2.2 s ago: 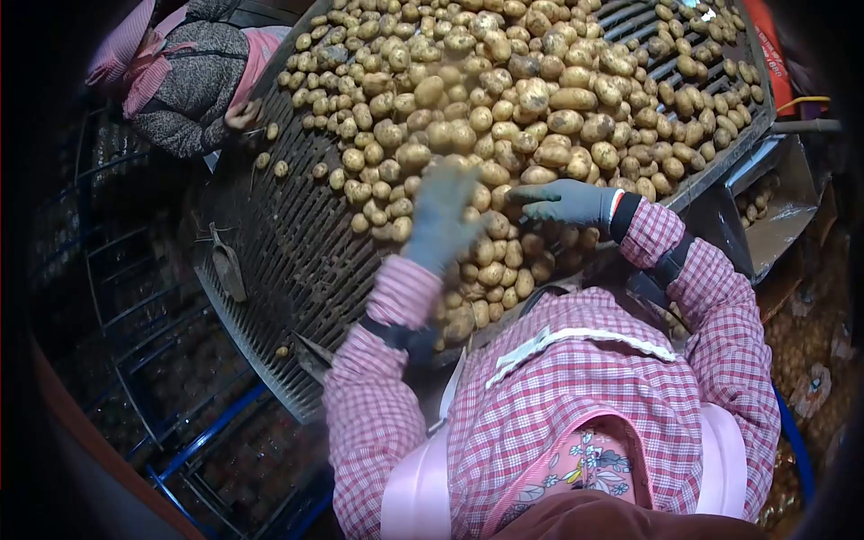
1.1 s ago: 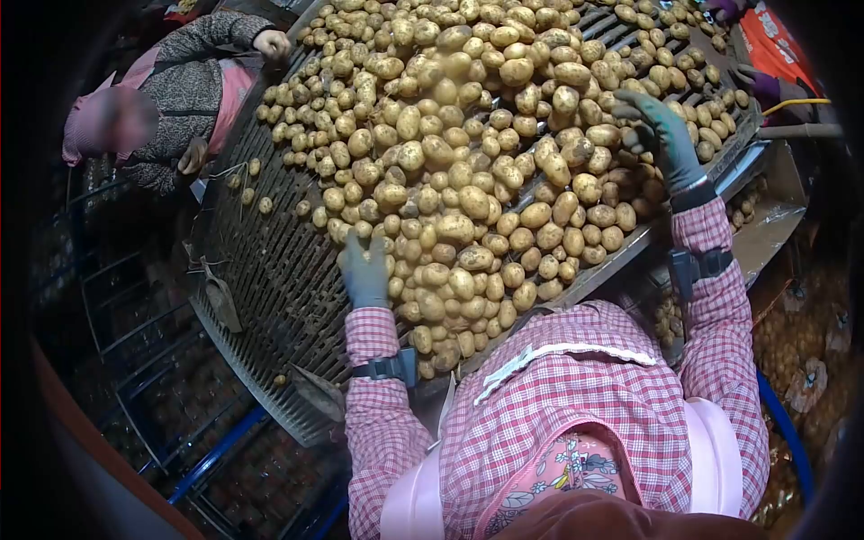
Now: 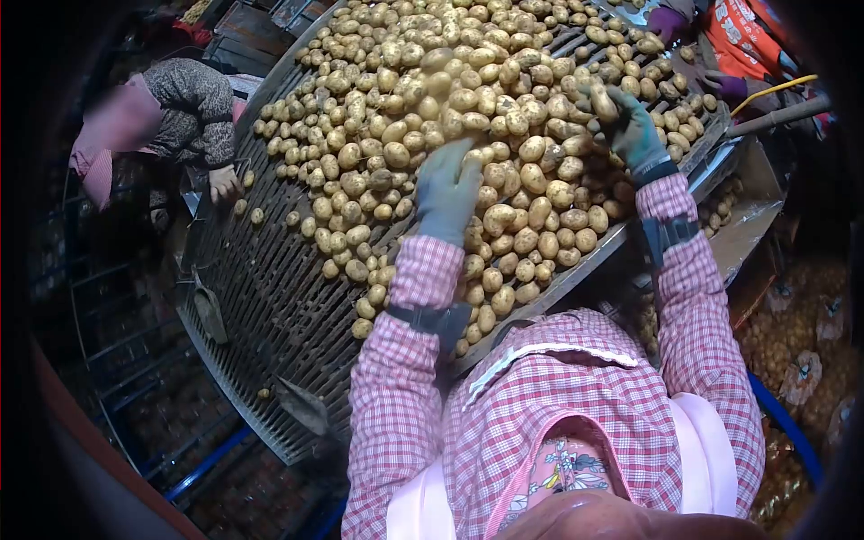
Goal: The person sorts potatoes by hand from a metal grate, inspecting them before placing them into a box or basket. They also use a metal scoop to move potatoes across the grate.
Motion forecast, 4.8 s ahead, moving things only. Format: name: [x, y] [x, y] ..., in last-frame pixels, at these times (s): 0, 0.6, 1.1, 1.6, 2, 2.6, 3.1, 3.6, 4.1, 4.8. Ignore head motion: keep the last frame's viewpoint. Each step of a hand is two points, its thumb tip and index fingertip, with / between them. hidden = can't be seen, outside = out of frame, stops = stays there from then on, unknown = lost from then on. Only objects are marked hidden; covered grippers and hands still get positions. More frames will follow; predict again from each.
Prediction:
oblong yellow potato: [603, 104] [618, 203] [713, 220] hidden hidden hidden hidden hidden hidden hidden
yellow potato: hidden [557, 123] [711, 193] hidden hidden hidden hidden hidden hidden hidden
round yellow potato: hidden hidden hidden hidden [370, 223] [374, 347] [377, 343] [383, 381] hidden hidden
left hand: [481, 162]/[471, 141] [558, 125]/[558, 113] [486, 262]/[484, 238] [415, 156]/[386, 136] [357, 209]/[371, 191] [369, 326]/[374, 311] [362, 326]/[374, 312] [379, 359]/[378, 345] [385, 297]/[360, 275] [383, 348]/[381, 336]
right hand: [610, 85]/[585, 90] [614, 176]/[595, 161] [724, 188]/[717, 173] [603, 195]/[590, 186] [502, 223]/[503, 200] [457, 272]/[453, 264] [467, 213]/[476, 186] [487, 238]/[490, 209] [424, 282]/[413, 259] [429, 340]/[434, 319]

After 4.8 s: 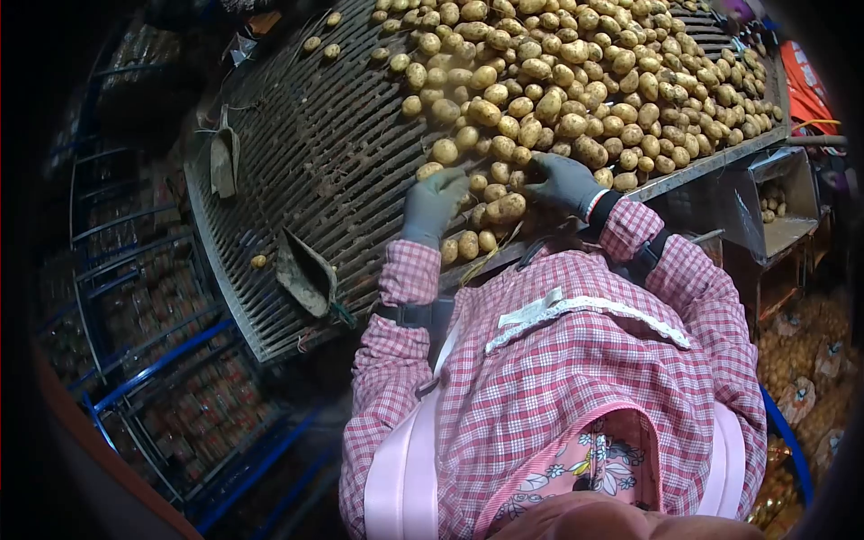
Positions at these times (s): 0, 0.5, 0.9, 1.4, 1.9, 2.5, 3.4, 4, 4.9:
oval yellow potato: [505, 208] [481, 174] [478, 141] [479, 140] [533, 163] [610, 217] [647, 329] [584, 371] [629, 396]
blemished potato: hidden hidden hidden [567, 163] [621, 191] [733, 311] hidden hidden hidden
left hand: [469, 185]/[464, 177] [496, 190]/[481, 164] [437, 150]/[429, 138] [484, 169]/[482, 158] [531, 120]/[561, 133] [633, 189]/[639, 197] [633, 260]/[633, 237] [559, 241]/[563, 211] [549, 224]/[552, 194]
right hand: [528, 189]/[535, 171] [519, 197]/[527, 175] [524, 179]/[522, 168] [562, 144]/[550, 144] [631, 161]/[604, 173] [749, 296]/[742, 288] [649, 311]/[640, 312] [588, 357]/[585, 349] [640, 387]/[633, 383]

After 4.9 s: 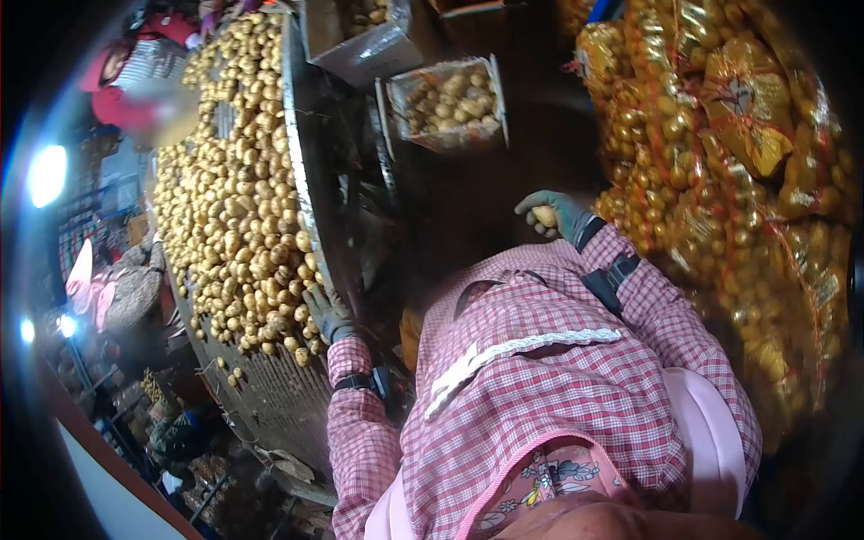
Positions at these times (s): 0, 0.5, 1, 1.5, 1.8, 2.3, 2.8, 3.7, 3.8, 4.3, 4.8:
oval yellow potato: [544, 215] [436, 149] hidden hidden hidden hidden hidden hidden hidden hidden hidden
left hand: [333, 291]/[317, 281] [331, 289]/[314, 281] [306, 297]/[298, 287] [276, 263]/[246, 263] [248, 206]/[219, 204] [208, 156]/[185, 156] [206, 215]/[186, 233] [206, 287]/[202, 301] [218, 295]/[215, 311] [211, 217]/[204, 232] [216, 295]/[216, 303]
right hand: [528, 200]/[522, 210] [415, 122]/[407, 149] [280, 58]/[282, 60] [234, 142]/[236, 144] [220, 155]/[222, 157] [223, 150]/[222, 151] [240, 117]/[245, 124] [232, 135]/[238, 142] [232, 134]/[238, 141] [242, 135]/[247, 140] [243, 136]/[248, 141]

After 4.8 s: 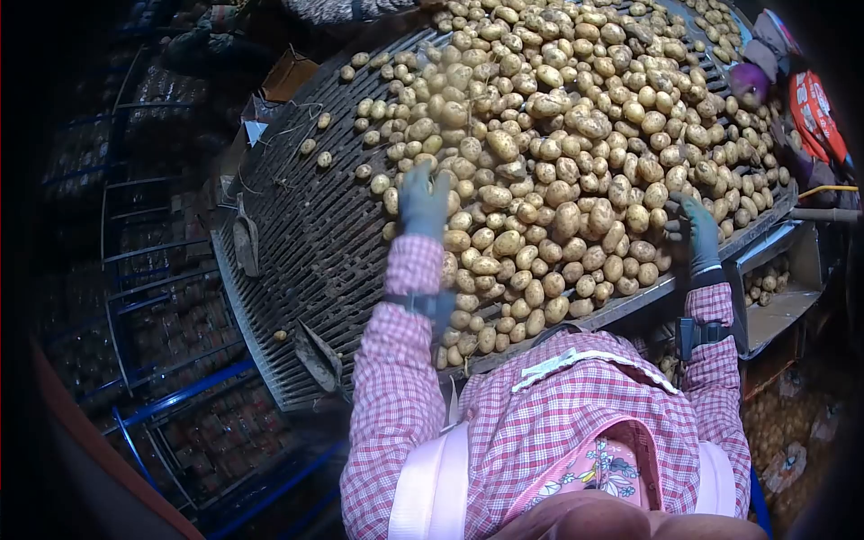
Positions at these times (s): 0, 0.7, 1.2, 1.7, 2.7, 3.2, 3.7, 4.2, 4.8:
pale yellow potato: hidden [458, 162] [506, 139] [513, 208] [658, 345] [778, 380] hidden hidden hidden
brownish potato: hidden [643, 211] hidden hidden [653, 316] hidden hidden hidden hidden
dirt-patched potato: hidden hidden hidden hidden hidden hidden [608, 250] [649, 289] [627, 297]
large yellow potato: hidden hidden hidden hidden hidden hidden hidden [607, 211] [619, 264]
left hand: [451, 170]/[432, 158] [453, 137]/[464, 138] [513, 148]/[500, 128] [517, 172]/[527, 170] [616, 305]/[631, 272] [552, 228]/[555, 209] [615, 265]/[608, 230] [608, 220]/[617, 195] [583, 248]/[594, 239]
right hand: [685, 200]/[674, 193] [630, 158]/[616, 155] [576, 166]/[565, 165] [569, 186]/[559, 177] [676, 317]/[664, 296] [801, 364]/[807, 355] [644, 263]/[625, 257] [643, 266]/[629, 263] [635, 260]/[621, 249]

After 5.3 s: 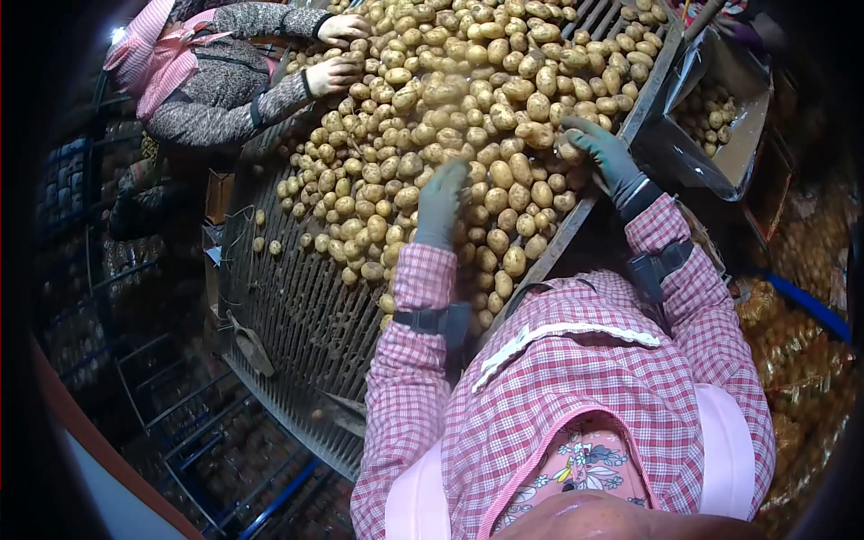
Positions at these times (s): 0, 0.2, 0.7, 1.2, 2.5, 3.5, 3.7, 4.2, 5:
dirt-patched potato: [571, 150] [574, 140] [559, 148] [527, 185] [607, 171] hidden hidden hidden hidden
round brown potato: hidden hidden [497, 125] [475, 199] hidden hidden hidden hidden hidden
oval tan potato: hidden hidden hidden hidden [537, 106] [517, 203] [489, 213] [480, 214] [643, 236]
tan potato: hidden hidden hidden hidden hidden [522, 146] [508, 145] [508, 203] [664, 257]
left hand: [460, 168]/[467, 158] [489, 116]/[486, 107] [474, 113]/[497, 107] [461, 176]/[484, 173] [536, 106]/[541, 94] [516, 195]/[524, 183] [481, 202]/[492, 192] [461, 205]/[469, 187] [522, 259]/[523, 233]
right hand: [571, 132]/[562, 122] [576, 119]/[558, 115] [568, 100]/[530, 120] [531, 142]/[510, 148] [602, 135]/[577, 139] [543, 143]/[534, 128] [510, 153]/[503, 131] [498, 210]/[490, 208] [673, 241]/[640, 221]

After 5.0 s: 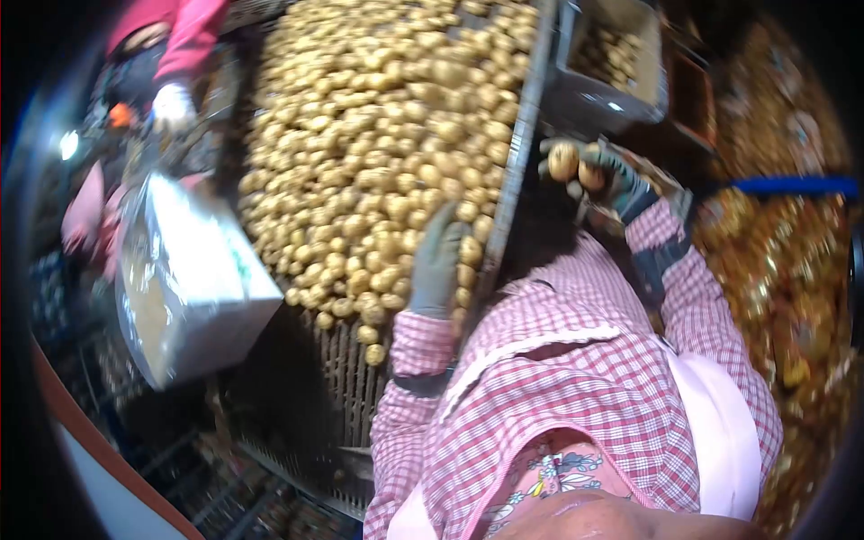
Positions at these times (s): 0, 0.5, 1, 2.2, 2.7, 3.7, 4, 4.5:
oval tan potato: [563, 161] [652, 192] hidden hidden hidden hidden hidden hidden
tan potato: [591, 170] [668, 206] [658, 207] hidden hidden hidden hidden hidden
left hand: [459, 227]/[455, 206] [449, 242]/[456, 228] [457, 235]/[462, 223] [481, 226]/[482, 219] [485, 216]/[488, 209] [465, 215]/[464, 206] [367, 237]/[354, 230] [424, 208]/[392, 188]
right hand: [590, 149]/[556, 152] [664, 184]/[654, 185] [657, 186]/[649, 191] [628, 186]/[641, 182] [658, 181]/[646, 184] [608, 169]/[606, 175] [588, 112]/[580, 119] [392, 127]/[387, 131]

